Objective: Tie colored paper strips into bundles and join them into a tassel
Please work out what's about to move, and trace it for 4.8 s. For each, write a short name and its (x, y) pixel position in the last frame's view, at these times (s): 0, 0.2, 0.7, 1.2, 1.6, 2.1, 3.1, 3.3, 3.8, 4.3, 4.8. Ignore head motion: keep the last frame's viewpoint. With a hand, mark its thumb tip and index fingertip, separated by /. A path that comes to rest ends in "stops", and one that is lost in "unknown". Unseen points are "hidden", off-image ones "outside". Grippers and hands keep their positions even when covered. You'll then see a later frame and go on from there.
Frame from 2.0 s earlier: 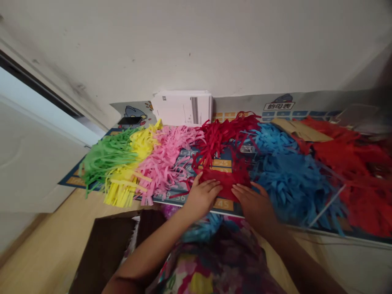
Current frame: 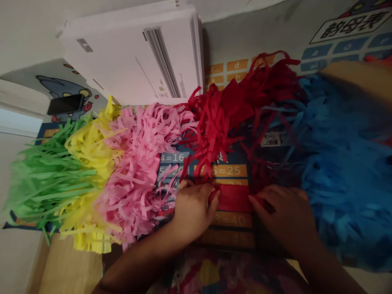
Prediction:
red fringed paper sheet: (233, 198) (234, 197) (237, 197) (235, 192) (234, 191) (239, 192) (237, 193) (236, 190) (235, 190) (235, 193) (233, 195)
left hand: (217, 190)/(214, 196) (217, 190)/(214, 193) (229, 218)/(228, 204) (216, 199)/(217, 198) (218, 187)/(213, 191) (222, 190)/(224, 185) (217, 194)/(219, 191) (217, 192)/(215, 191) (215, 187)/(213, 189) (229, 199)/(230, 197) (228, 196)/(224, 193)
right hand: (253, 193)/(257, 204) (252, 192)/(257, 201) (252, 214)/(245, 209) (255, 194)/(251, 194) (253, 186)/(259, 193) (258, 189)/(256, 188) (265, 194)/(256, 196) (261, 193)/(255, 192) (258, 186)/(261, 190) (249, 196)/(245, 198) (245, 196)/(242, 195)

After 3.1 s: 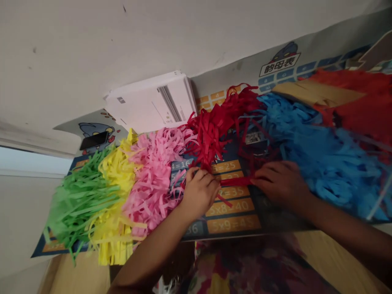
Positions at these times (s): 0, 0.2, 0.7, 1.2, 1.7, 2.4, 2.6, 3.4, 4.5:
red fringed paper sheet: (235, 182) (234, 181) (234, 181) (233, 182) (233, 184) (235, 184) (231, 186) (246, 217) (233, 206)
left hand: (220, 185)/(221, 184) (219, 184)/(218, 185) (218, 181)/(216, 184) (230, 187)/(231, 187) (228, 185)/(225, 185) (222, 185)/(220, 187) (222, 185)/(219, 186) (236, 226)/(249, 229) (240, 214)/(244, 214)
right hand: (257, 178)/(251, 183) (254, 179)/(251, 181) (251, 175)/(256, 179) (243, 180)/(242, 185) (241, 182)/(240, 184) (249, 178)/(251, 179) (243, 183)/(241, 185) (244, 227)/(244, 222) (239, 215)/(247, 211)

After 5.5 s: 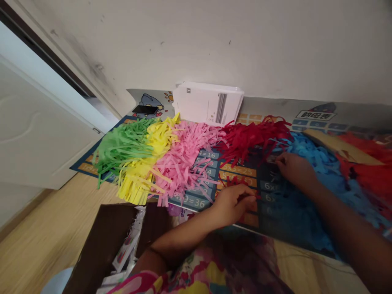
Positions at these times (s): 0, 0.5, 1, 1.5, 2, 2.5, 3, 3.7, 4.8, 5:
red fringed paper sheet: (239, 194) (242, 205) (241, 207) (247, 209) (251, 208) (249, 208) (251, 210) (252, 207) stops
left hand: (253, 199)/(254, 203) (253, 181)/(246, 186) (256, 185)/(249, 189) (259, 189)/(261, 194) (261, 193)/(262, 196) (259, 196)/(262, 198) (264, 198)/(266, 200) (262, 199)/(265, 203) (260, 204)/(263, 201) (261, 200)/(266, 205)
right hand: (277, 162)/(274, 163) (259, 188)/(249, 183) (258, 191)/(250, 187) (267, 192)/(265, 194) (263, 195)/(260, 197) (264, 198)/(262, 198) (266, 199)/(264, 200) (268, 203)/(270, 205) (267, 202)/(268, 206) (269, 204)/(268, 208)

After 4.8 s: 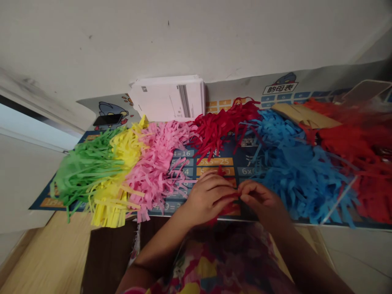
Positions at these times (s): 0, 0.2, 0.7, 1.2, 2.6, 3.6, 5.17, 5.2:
red fringed paper sheet: (225, 203) (225, 200) (241, 189) (237, 192) (211, 214) (205, 216) (210, 234) (210, 234)
thin white string: hidden hidden hidden hidden (225, 182) (223, 190) hidden hidden
left hand: (233, 199)/(235, 195) (232, 196)/(237, 199) (247, 194)/(249, 197) (251, 197)/(256, 201) (212, 187)/(209, 184) (208, 187)/(204, 183) (165, 164)/(168, 166) (165, 164)/(168, 166)
right hand: (240, 195)/(242, 198) (242, 196)/(242, 199) (256, 195)/(255, 197) (259, 198)/(256, 201) (230, 190)/(231, 196) (226, 195)/(228, 200) unknown

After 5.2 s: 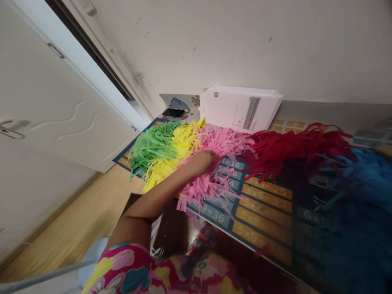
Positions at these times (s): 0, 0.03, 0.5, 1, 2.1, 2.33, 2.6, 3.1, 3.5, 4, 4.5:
pink fringed paper sheet: hidden hidden hidden (212, 160) (194, 108) (266, 118) (351, 198) (283, 204) (285, 212) (278, 213) (276, 212)
left hand: (214, 163)/(215, 167) (214, 164)/(216, 167) (222, 165)/(216, 159) (213, 158)/(210, 159) (181, 86)/(185, 80) (239, 105)/(283, 77) (285, 196)/(387, 210) (272, 215)/(279, 207) (264, 220)/(268, 213) (261, 205)/(256, 209) (261, 199)/(254, 203)

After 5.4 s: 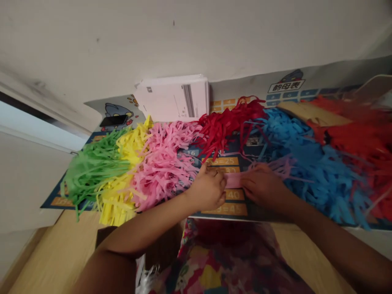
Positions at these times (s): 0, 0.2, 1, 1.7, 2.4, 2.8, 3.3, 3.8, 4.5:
pink fringed paper sheet: (233, 180) (233, 178) (229, 179) (231, 178) (225, 178) (229, 177) (228, 178) (231, 176) (228, 177)
left hand: (225, 192)/(223, 184) (222, 185)/(222, 181) (214, 175)/(209, 181) (218, 180)/(221, 178) (215, 177)/(216, 178) (213, 177)/(213, 178) (213, 174)/(210, 178) (223, 178)/(221, 181) (217, 177)/(216, 178)
right hand: (246, 186)/(242, 187) (243, 182)/(239, 178) (241, 173)/(246, 179) (243, 176)/(241, 179) (237, 176)/(237, 179) (244, 177)/(243, 181) (243, 175)/(248, 181) (239, 177)/(240, 181) (241, 174)/(242, 176)

